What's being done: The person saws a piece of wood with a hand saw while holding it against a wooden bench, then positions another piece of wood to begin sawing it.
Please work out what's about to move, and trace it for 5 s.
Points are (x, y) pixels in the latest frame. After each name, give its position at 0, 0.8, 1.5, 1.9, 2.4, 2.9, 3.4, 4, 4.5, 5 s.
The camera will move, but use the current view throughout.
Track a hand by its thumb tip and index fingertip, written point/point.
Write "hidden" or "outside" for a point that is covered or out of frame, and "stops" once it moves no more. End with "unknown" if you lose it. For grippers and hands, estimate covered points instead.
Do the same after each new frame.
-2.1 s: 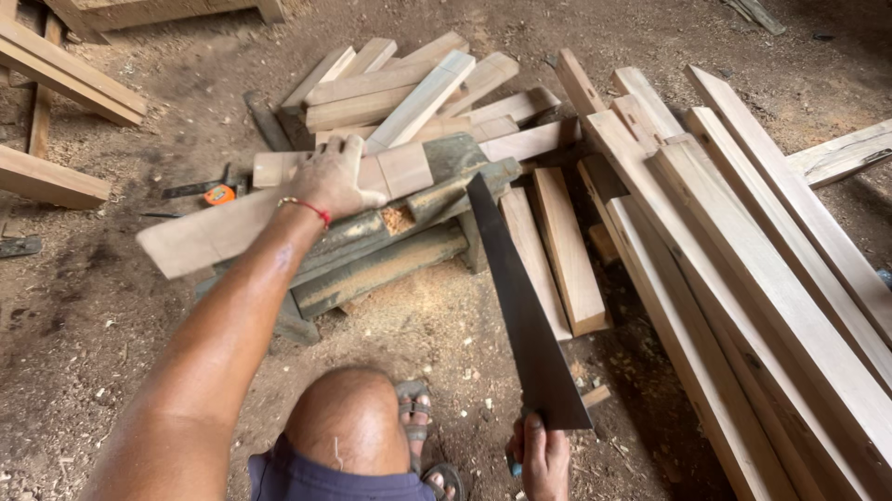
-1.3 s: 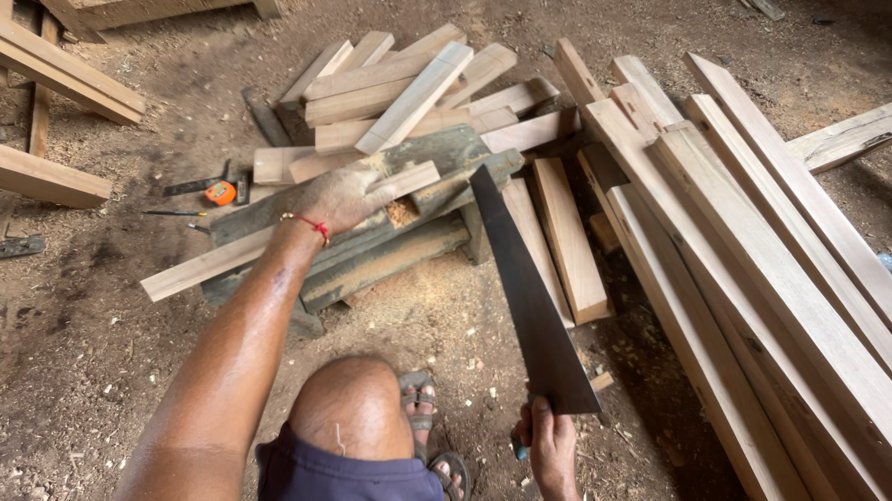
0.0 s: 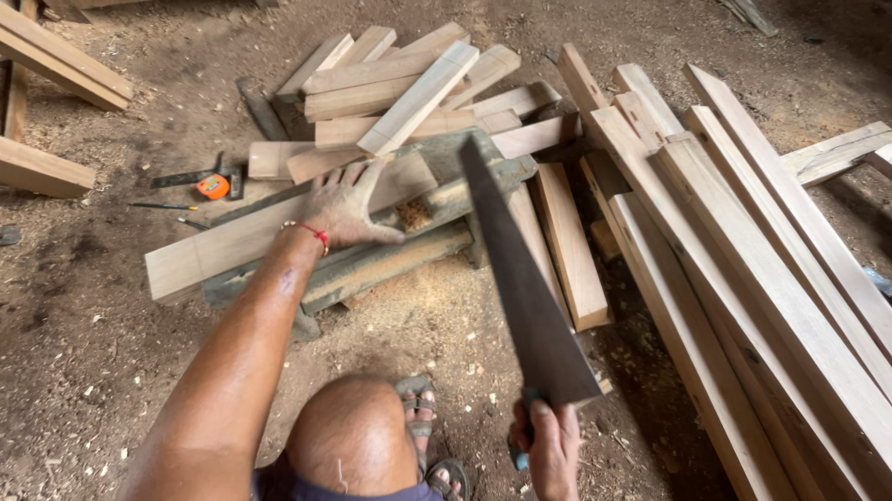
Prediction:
hand saw with blue handle: (524, 295) (452, 241) (445, 236) (438, 223) (422, 199) (449, 241) (463, 272) (460, 265) (453, 239) (487, 286)
right hand: (541, 400)/(531, 407) (489, 335)/(480, 331) (481, 322)/(474, 313) (464, 306)/(464, 308) (445, 278)/(452, 268) (480, 335)/(478, 334) (497, 365)/(496, 363) (491, 358)/(489, 362) (480, 327)/(478, 319) (524, 385)/(530, 359)

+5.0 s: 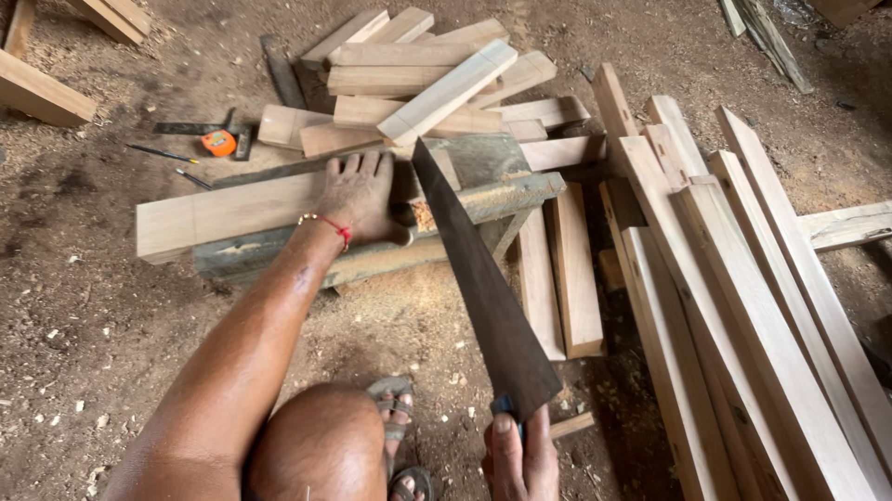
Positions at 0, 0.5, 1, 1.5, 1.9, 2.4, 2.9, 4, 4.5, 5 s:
hand saw with blue handle: (489, 303) (470, 260) (438, 181) (452, 219) (490, 320) (444, 189) (474, 283) (491, 323) (455, 217) (444, 188)
right hand: (510, 412)/(519, 385) (480, 364)/(470, 363) (450, 271)/(456, 260) (462, 315)/(468, 304) (498, 434)/(495, 412) (450, 276)/(458, 269) (482, 385)/(480, 368) (502, 447)/(503, 425) (462, 315)/(474, 295) (449, 272)/(456, 262)

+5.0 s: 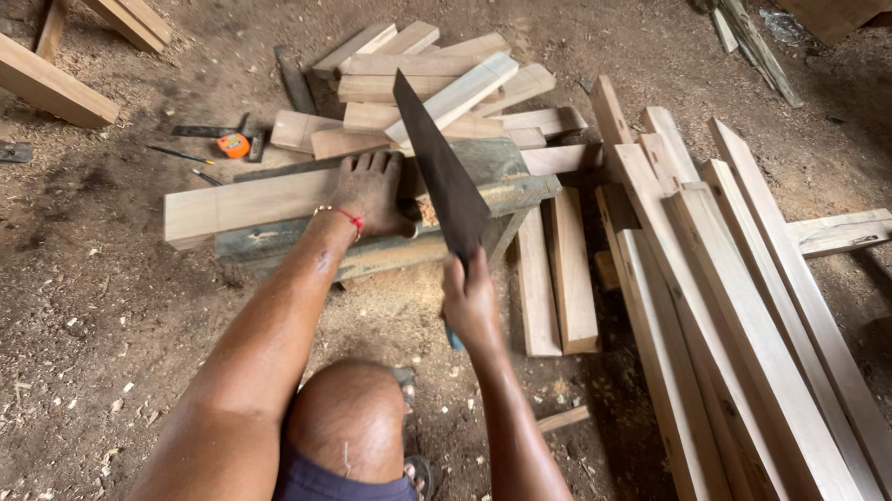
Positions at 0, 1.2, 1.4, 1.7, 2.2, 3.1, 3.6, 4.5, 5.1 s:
hand saw with blue handle: (449, 184) (497, 321) (462, 218) (478, 272) (451, 191) (493, 324) (467, 247) (480, 274) (468, 242)
right hand: (452, 263)/(459, 255) (509, 431)/(503, 417) (470, 309)/(473, 306) (487, 375)/(484, 380) (457, 286)/(466, 278) (499, 435)/(493, 428) (472, 339)/(472, 339) (489, 377)/(479, 385) (478, 342)/(479, 335)

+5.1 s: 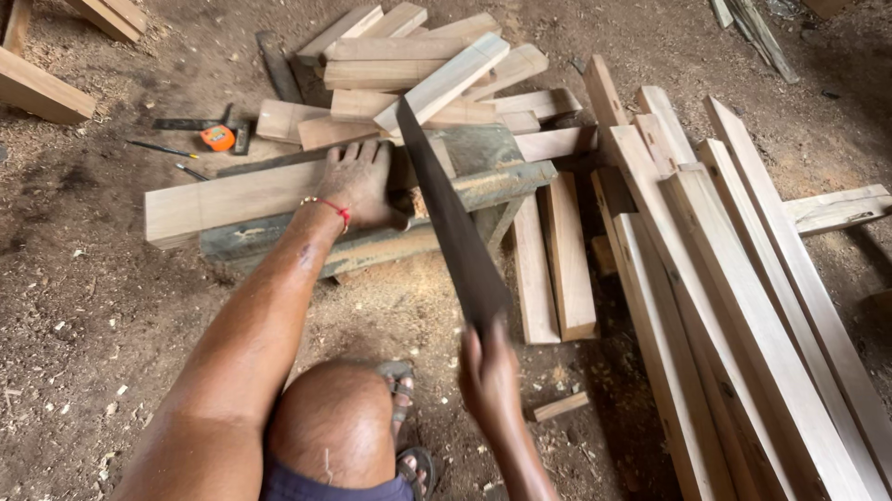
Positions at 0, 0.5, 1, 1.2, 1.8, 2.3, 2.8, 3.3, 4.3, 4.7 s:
hand saw with blue handle: (461, 234) (443, 182) (475, 273) (440, 179) (522, 333) (525, 321) (527, 318) (530, 323) (477, 314) (436, 182)
left hand: (409, 234)/(380, 143) (407, 229)/(384, 144) (411, 235)/(378, 141) (405, 231)/(384, 141) (408, 228)/(383, 135) (409, 195)/(389, 144) (404, 190)/(389, 154) (398, 175)/(403, 149) (407, 230)/(379, 138) (405, 232)/(376, 143)
right hand: (474, 334)/(475, 327) (453, 269)/(456, 265) (486, 369)/(480, 380) (456, 274)/(458, 271) (526, 450)/(517, 433) (518, 419)/(503, 428) (520, 413)/(505, 419) (527, 416)/(505, 429) (491, 414)/(485, 407) (449, 270)/(453, 262)

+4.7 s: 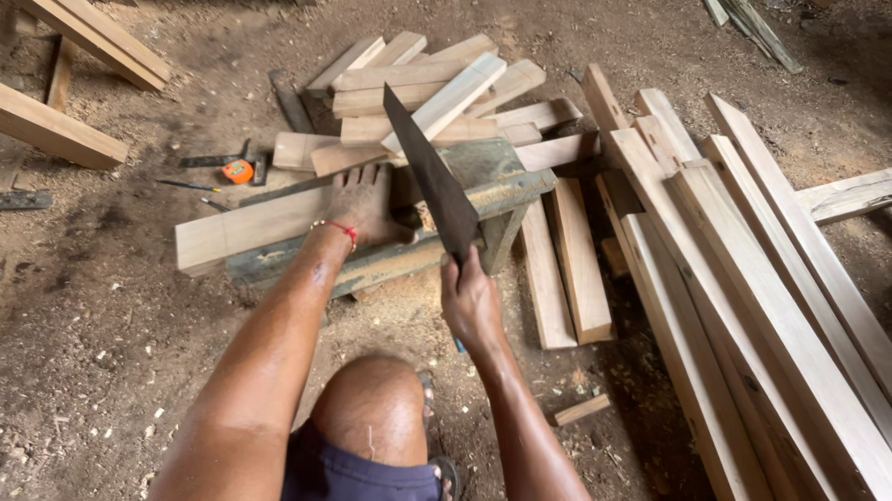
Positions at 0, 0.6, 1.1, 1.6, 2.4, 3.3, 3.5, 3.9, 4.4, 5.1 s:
hand saw with blue handle: (440, 191) (443, 191) (492, 305) (489, 312) (492, 331) (531, 319) (536, 319) (541, 319) (535, 320) (532, 318)
wooden plank with pencil marks: (311, 214) (308, 212) (308, 210) (309, 210) (310, 207) (301, 223) (304, 222) (304, 227) (307, 220) (348, 228)
left hand: (414, 242)/(381, 159) (413, 242)/(380, 159) (416, 241)/(382, 153) (412, 242)/(384, 160) (412, 240)/(382, 156) (403, 220)/(390, 186) (410, 220)/(389, 195) (411, 222)/(392, 183) (326, 236)/(318, 190) (336, 232)/(320, 220)
right hand: (459, 275)/(463, 267) (455, 269)/(467, 262) (515, 401)/(502, 415) (508, 410)/(495, 425) (518, 438)/(505, 437) (534, 414)/(519, 424) (537, 414)/(522, 422) (541, 413)/(525, 427) (537, 409)/(522, 426) (534, 403)/(519, 419)

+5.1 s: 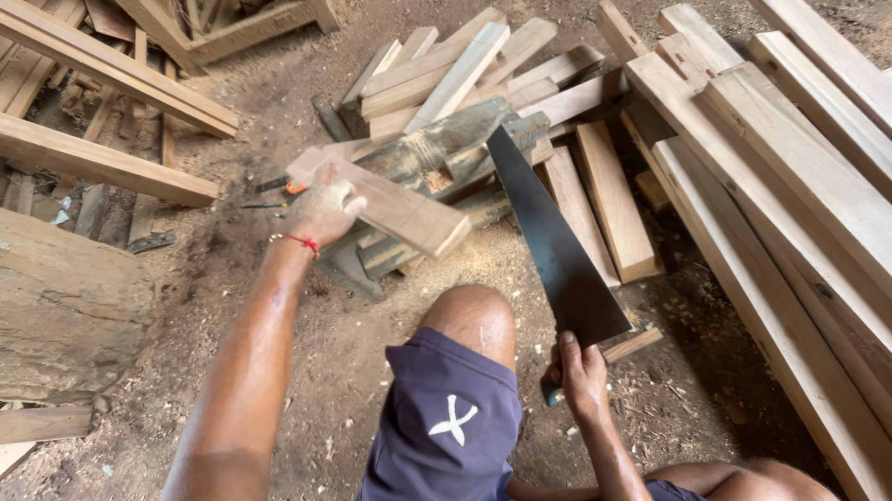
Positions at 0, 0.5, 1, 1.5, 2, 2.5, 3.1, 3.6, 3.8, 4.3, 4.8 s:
hand saw with blue handle: (555, 253) (560, 249) (566, 250) (568, 252) (518, 196) (471, 179) (466, 184) (451, 160) (449, 160) (471, 188) (458, 177)
wooden plank with pencil marks: (374, 200) (375, 186) (351, 180) (357, 185) (352, 184) stops
left hand: (362, 204)/(351, 198) (397, 217)/(376, 165) (389, 178)/(356, 147) (411, 195)/(382, 147) (436, 199)/(409, 130) (436, 200)/(406, 134) (436, 203)/(408, 133) stops
right hand: (569, 332)/(560, 352) (576, 333)/(566, 351) (582, 334)/(570, 360) (585, 338)/(573, 361) (539, 297)/(534, 303) (498, 260)/(499, 249) (496, 256)/(488, 268) (473, 227)/(471, 243) (473, 227)/(471, 243) (500, 264)/(492, 280) (484, 252)/(477, 263)

